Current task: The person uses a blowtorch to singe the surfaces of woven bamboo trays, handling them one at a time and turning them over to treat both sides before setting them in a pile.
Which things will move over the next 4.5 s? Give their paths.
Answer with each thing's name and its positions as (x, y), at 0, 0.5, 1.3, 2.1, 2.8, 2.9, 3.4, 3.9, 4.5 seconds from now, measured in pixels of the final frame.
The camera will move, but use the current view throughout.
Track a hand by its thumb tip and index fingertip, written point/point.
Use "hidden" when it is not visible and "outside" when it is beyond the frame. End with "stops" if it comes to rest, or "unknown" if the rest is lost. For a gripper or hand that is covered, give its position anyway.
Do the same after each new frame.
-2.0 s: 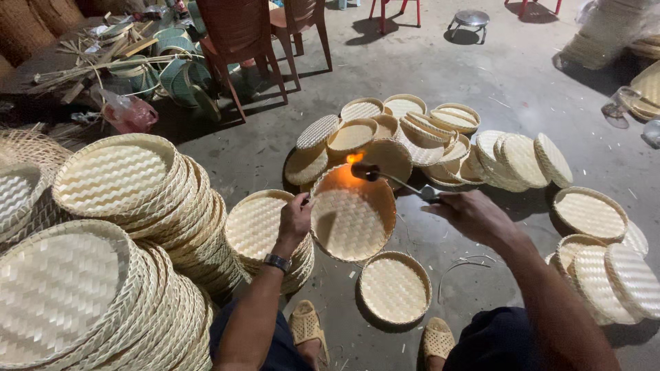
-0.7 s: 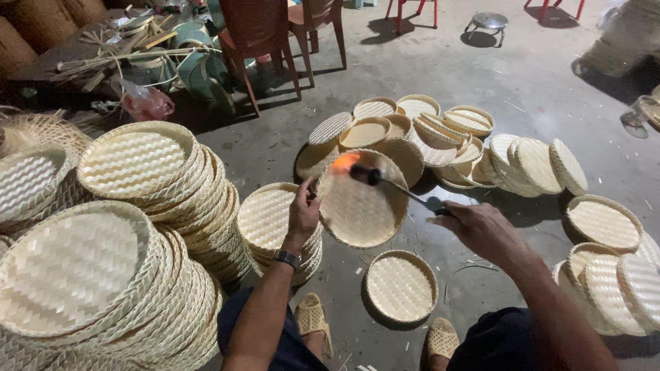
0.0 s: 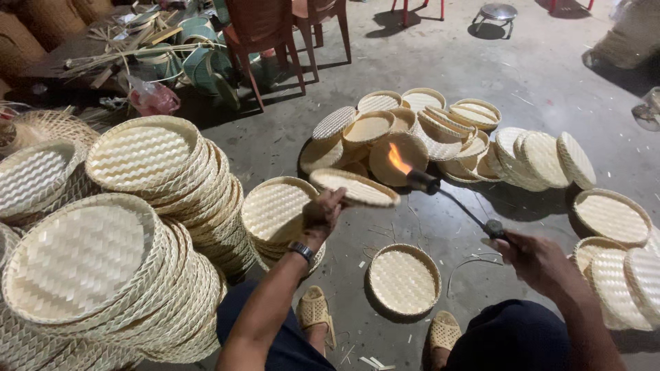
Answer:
gas blowtorch: (464, 209) (445, 210) (460, 203) (456, 243) (462, 232) (464, 219) (427, 202) (443, 219) (440, 226)
round woven bamboo tray: (355, 188) (357, 180) (356, 187) (354, 173) (356, 174) (362, 179) (376, 185) (347, 211) (335, 175)
left hand: (339, 202)/(342, 187) (341, 187)/(339, 176) (318, 186)/(319, 178) (309, 190)/(314, 182) (305, 185)/(313, 177) (310, 184)/(319, 176) (339, 196)/(346, 195) (332, 182)/(334, 178) (292, 193)/(298, 182)
right hand: (497, 245)/(493, 241) (471, 246)/(466, 236) (487, 244)/(483, 231) (488, 280)/(482, 272) (493, 271)/(488, 265) (493, 260)/(489, 262) (461, 241)/(455, 231) (478, 255)/(472, 249) (466, 262)/(464, 259)

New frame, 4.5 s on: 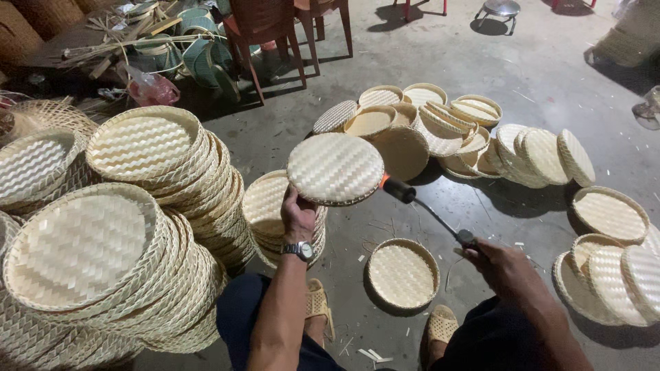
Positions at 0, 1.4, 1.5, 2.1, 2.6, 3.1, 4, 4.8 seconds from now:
gas blowtorch: (440, 221) (438, 187) (451, 177) (468, 185) (474, 194) (479, 201) (468, 204) (446, 189)
round woven bamboo tray: (335, 169) (349, 180) (336, 170) (284, 192) (285, 202) (278, 201) stops
round woven bamboo tray: (403, 274) (403, 274) (403, 274) (403, 274) (403, 274) (403, 274) (400, 254) (334, 129)
left hand: (292, 186)/(298, 175) (301, 166)/(310, 157) (302, 163)/(310, 154) (298, 213)/(311, 207) (302, 236)/(309, 223) (378, 282)/(369, 284) (377, 268)/(369, 269) (314, 166)/(309, 166)
right hand: (465, 256)/(463, 253) (480, 217)/(471, 211) (489, 210)/(483, 205) (489, 214)/(494, 220) (497, 225)/(500, 215) (501, 234)/(505, 224) (490, 236)/(493, 232) (470, 222)/(475, 216)

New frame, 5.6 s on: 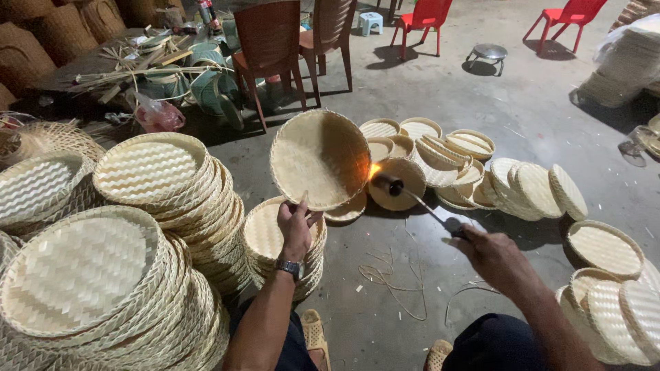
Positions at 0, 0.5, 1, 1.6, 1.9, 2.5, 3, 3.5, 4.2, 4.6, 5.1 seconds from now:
gas blowtorch: (429, 209) (437, 202) (448, 196) (449, 190) (437, 186) (442, 202) (410, 230) (417, 243) (462, 177) (468, 178) (448, 202)
round woven bamboo tray: (320, 160) (327, 163) (342, 175) (351, 189) (361, 205) (363, 201) (351, 185) (337, 176) (385, 214) (413, 235) (425, 285)
left hand: (304, 199)/(301, 199) (306, 197)/(305, 198) (308, 199)/(304, 209) (313, 203)/(309, 210) (319, 211)/(319, 211) (326, 210)/(323, 216) (320, 208)/(318, 209) (313, 209)/(309, 212) (350, 253)/(353, 242) (387, 282)/(378, 261) (366, 253)/(365, 237)
right hand: (454, 247)/(449, 238) (463, 238)/(461, 234) (473, 228)/(477, 227) (478, 219)/(483, 225) (462, 214)/(462, 216) (458, 231)/(461, 228) (433, 257)/(433, 247) (445, 273)/(440, 265) (466, 218)/(469, 217) (467, 221)/(470, 221) (467, 250)/(467, 245)

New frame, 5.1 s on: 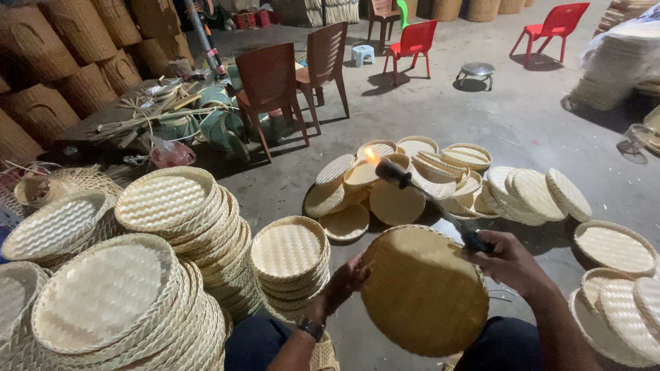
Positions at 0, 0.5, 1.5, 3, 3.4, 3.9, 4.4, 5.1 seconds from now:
gas blowtorch: (441, 210) (428, 224) (407, 264) (435, 231) (397, 221) (443, 224) (429, 240) (481, 232)
round woven bamboo tray: (424, 291) (375, 244) (312, 203) (329, 214) (354, 224) (343, 221) (332, 219) (372, 243)
left hand: (369, 267)/(368, 252) (337, 256)/(339, 260) (295, 237)/(292, 233) (286, 229)/(291, 230) (303, 230)/(312, 228) (296, 231)/(304, 226) (295, 242)/(282, 233) (371, 244)/(365, 242)
right hand: (465, 255)/(465, 250) (460, 261)/(454, 258) (437, 287)/(441, 289) (469, 263)/(464, 259) (431, 249)/(431, 248) (468, 254)/(471, 257) (461, 263)/(460, 261) (510, 269)/(506, 267)

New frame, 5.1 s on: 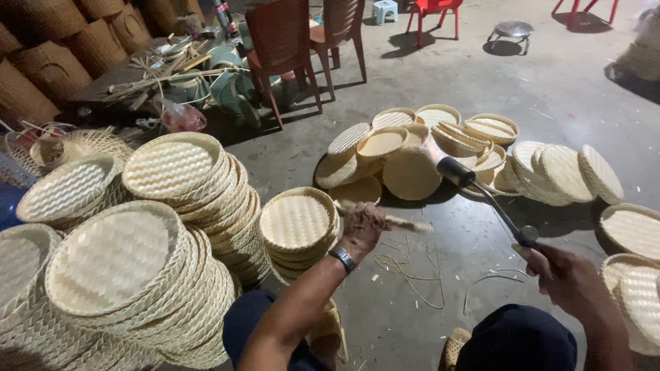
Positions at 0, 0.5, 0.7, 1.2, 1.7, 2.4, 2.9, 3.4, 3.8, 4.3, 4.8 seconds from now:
gas blowtorch: (501, 212) (452, 231) (470, 216) (451, 222) (430, 232) (431, 204) (456, 231) (452, 251) (464, 201) (456, 222) (494, 206)
round woven bamboo tray: (384, 217) (394, 212) (394, 209) (383, 201) (371, 191) (370, 197) (351, 181) (343, 179) (367, 201) (350, 197) (302, 198)
left hand: (382, 218)/(376, 216) (369, 196)/(373, 197) (355, 195)/(361, 196) (342, 201)/(345, 196) (337, 203)/(344, 194) (325, 202)/(331, 199) (303, 204)/(312, 191) (297, 204)/(306, 192) (319, 202)/(330, 197) (326, 200)/(333, 195) (321, 226)/(325, 227)
right hand: (529, 253)/(524, 249) (489, 267)/(485, 257) (492, 256)/(488, 250) (483, 264)/(478, 254) (456, 271)/(459, 267) (467, 234)/(459, 230) (492, 270)/(484, 260) (488, 281)/(484, 277) (494, 230)/(487, 227) (490, 249)/(487, 247) (519, 237)/(531, 237)

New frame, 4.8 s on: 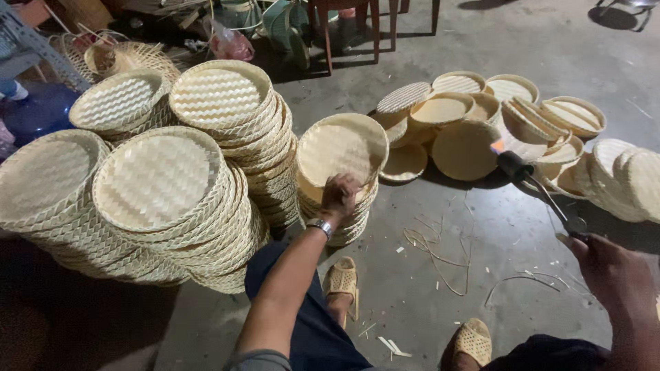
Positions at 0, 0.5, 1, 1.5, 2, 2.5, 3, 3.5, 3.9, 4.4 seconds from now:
gas blowtorch: (552, 204) (571, 220) (577, 221) (565, 169) (521, 175) (465, 155) (416, 150) (412, 146) (387, 146) (413, 155)
round woven bamboo tray: (341, 154) (338, 168) (334, 170) (334, 162) (334, 162) (334, 162) hidden hidden hidden hidden
bunch of woven bamboo trays: outside outside outside outside outside outside outside outside outside (553, 276)
left hand: (355, 186)/(359, 187) (350, 197)/(352, 201) (350, 199)/(353, 187) (516, 225)/(514, 192) (526, 230)/(563, 210) (473, 205)/(489, 183) (423, 169)/(427, 174) (416, 175)/(413, 173) (404, 172)/(401, 178) (420, 176)/(422, 183)
right hand: (571, 244)/(585, 246) (577, 246)/(571, 252) (584, 253)/(581, 255) (562, 225)/(577, 213) (527, 234)/(569, 209) (588, 315)/(633, 310) (592, 349)/outside (594, 360)/outside outside/(628, 349) (496, 294)/(516, 278)

